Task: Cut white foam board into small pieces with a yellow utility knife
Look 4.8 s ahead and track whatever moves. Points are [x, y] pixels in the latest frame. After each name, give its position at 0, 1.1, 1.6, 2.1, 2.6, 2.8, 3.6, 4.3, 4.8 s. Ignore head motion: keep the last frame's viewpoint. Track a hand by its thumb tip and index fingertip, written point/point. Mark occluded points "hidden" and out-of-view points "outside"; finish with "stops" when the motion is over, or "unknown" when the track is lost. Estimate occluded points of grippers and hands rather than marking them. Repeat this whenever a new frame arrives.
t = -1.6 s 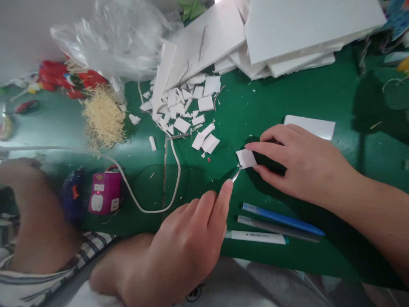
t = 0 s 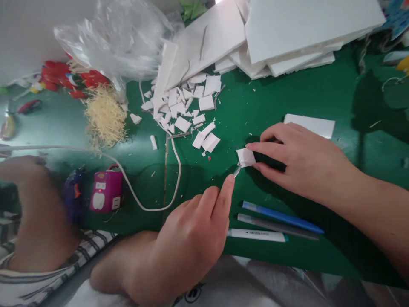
yellow utility knife: [236, 172] [236, 166] [242, 164] [225, 179] [228, 177] [228, 177] [230, 177] [244, 163] [244, 161]
small white foam piece: [246, 157] [254, 154] stops
left hand: [217, 206]/[231, 180] [215, 192]/[231, 169] [223, 188]/[238, 168] [222, 184]/[240, 165] [223, 185]/[242, 163] [223, 187]/[241, 164] [215, 201]/[233, 173] [222, 189]/[238, 167] [223, 187]/[241, 164]

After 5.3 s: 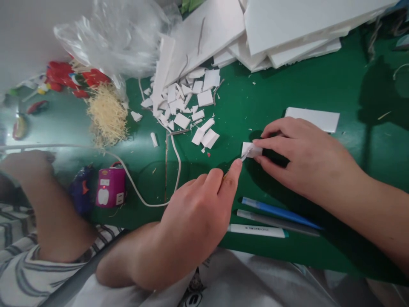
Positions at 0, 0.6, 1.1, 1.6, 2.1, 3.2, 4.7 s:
yellow utility knife: [243, 159] [236, 165] [220, 170] [229, 170] [239, 161] [244, 162] [239, 162]
left hand: [219, 186]/[238, 161] [213, 195]/[232, 170] [206, 187]/[221, 162] [216, 192]/[230, 166] [220, 190]/[235, 164] [221, 189]/[239, 165] [217, 187]/[235, 166]
right hand: [257, 150]/[252, 153] [258, 149]/[252, 152] [256, 157]/[252, 141] [257, 155]/[245, 142] [253, 156]/[251, 148] stops

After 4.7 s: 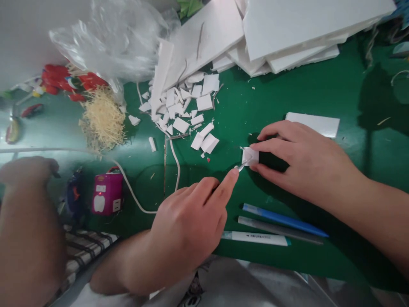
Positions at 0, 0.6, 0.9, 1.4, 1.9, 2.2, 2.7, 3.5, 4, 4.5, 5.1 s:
yellow utility knife: [240, 169] [223, 184] [225, 182] [229, 179] [229, 180] [226, 181] [223, 184] [218, 187] [227, 191] [215, 212] [215, 212]
small white foam piece: [251, 156] [251, 156] [250, 156] [250, 157] [250, 157] [250, 156] [250, 157] [255, 155] [251, 163] [248, 173] [249, 175]
left hand: [218, 195]/[235, 172] [221, 195]/[239, 172] [220, 193]/[241, 173] [222, 195]/[242, 169] [222, 196]/[240, 171] [218, 197]/[237, 172] [211, 198]/[235, 174] [206, 200]/[232, 181] [234, 184]/[230, 188] [249, 178]/[243, 178] [249, 181]/[246, 182]
right hand: [253, 157]/[250, 153] [253, 158]/[251, 153] [252, 159]/[251, 153] [254, 158]/[251, 154] [255, 159]/[251, 155] [254, 158]/[251, 156] [255, 159]/[250, 155] [261, 158]/[253, 151] [259, 168]/[243, 162] [259, 171]/[237, 165] [256, 171]/[241, 164]

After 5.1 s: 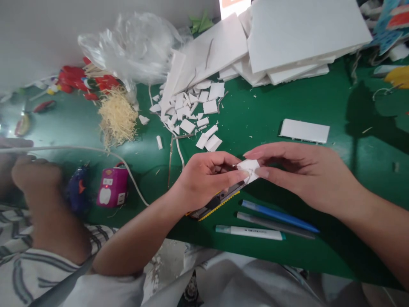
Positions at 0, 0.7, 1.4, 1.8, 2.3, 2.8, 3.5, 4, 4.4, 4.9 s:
yellow utility knife: [217, 201] [217, 201] [224, 188] [229, 186] [221, 171] [221, 169] [220, 170] [214, 167] [215, 167] [218, 157]
small white foam piece: [249, 170] [277, 137] [261, 147] [259, 156] [259, 156] [258, 153] [227, 118] stops
white foam strip: [305, 131] [305, 131] [305, 131] [305, 131] [305, 131] [305, 131] [294, 132] [289, 131] [269, 150] [254, 156]
left hand: [249, 175]/[246, 175] [235, 161]/[233, 164] [234, 184]/[223, 182] [221, 190]/[219, 192] [219, 173]/[217, 173] [221, 172]/[219, 168] [218, 174]/[220, 168] [212, 169]/[214, 163] [215, 170]/[217, 163] [216, 164]/[219, 154]
right hand: [255, 166]/[242, 160] [277, 140]/[272, 127] [268, 148]/[257, 134] [271, 145]/[257, 144] [266, 160]/[249, 145] [269, 157]/[251, 146] [283, 140]/[284, 126] [277, 143]/[272, 127] [267, 153]/[261, 135] [262, 161]/[255, 156]

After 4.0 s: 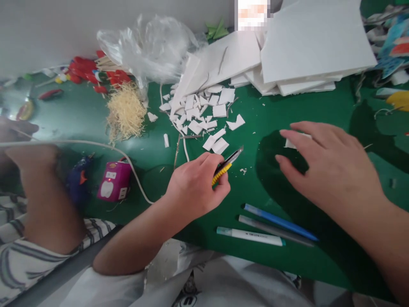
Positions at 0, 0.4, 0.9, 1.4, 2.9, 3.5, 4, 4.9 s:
yellow utility knife: [222, 169] [224, 169] [228, 160] [245, 161] [237, 178] [241, 177] [237, 183] [232, 209]
white foam strip: [295, 141] [275, 157] [259, 162] [256, 162] [257, 161] [256, 161] [256, 161] [256, 167]
left hand: [219, 171]/[220, 165] [222, 172]/[223, 166] [224, 167]/[226, 157] [230, 185]/[243, 166] [236, 187]/[249, 169] [235, 191]/[249, 169] [225, 210]/[238, 181] [246, 158]/[236, 158]
right hand: [283, 151]/[279, 135] [273, 160]/[268, 142] [267, 167]/[260, 161] [267, 171]/[258, 165] [268, 172]/[256, 165] [264, 169]/[259, 162] [263, 169]/[257, 163] [269, 173]/[258, 159]

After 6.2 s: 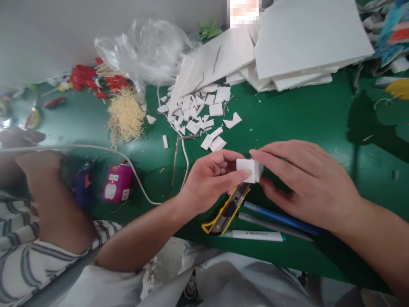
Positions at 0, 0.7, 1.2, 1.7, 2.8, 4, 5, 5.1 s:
yellow utility knife: [228, 210] [228, 210] [228, 210] [228, 210] [228, 168] [249, 159] [246, 162] [245, 163]
white foam strip: [258, 170] [266, 157] [287, 134] stops
small white foam square: [245, 170] [240, 167] [244, 165] [252, 163] [256, 160] stops
left hand: [259, 176]/[246, 165] [248, 169]/[239, 164] [252, 173]/[241, 164] [250, 166]/[241, 174] [223, 175]/[232, 158] [232, 178]/[246, 163] [230, 181]/[243, 166] [228, 183]/[243, 167]
right hand: [264, 171]/[251, 157] [271, 161]/[256, 149] [258, 172]/[254, 150] [261, 167]/[253, 152] [263, 164]/[262, 151] [264, 159]/[260, 162] [259, 158]/[259, 163] [260, 157]/[259, 161]

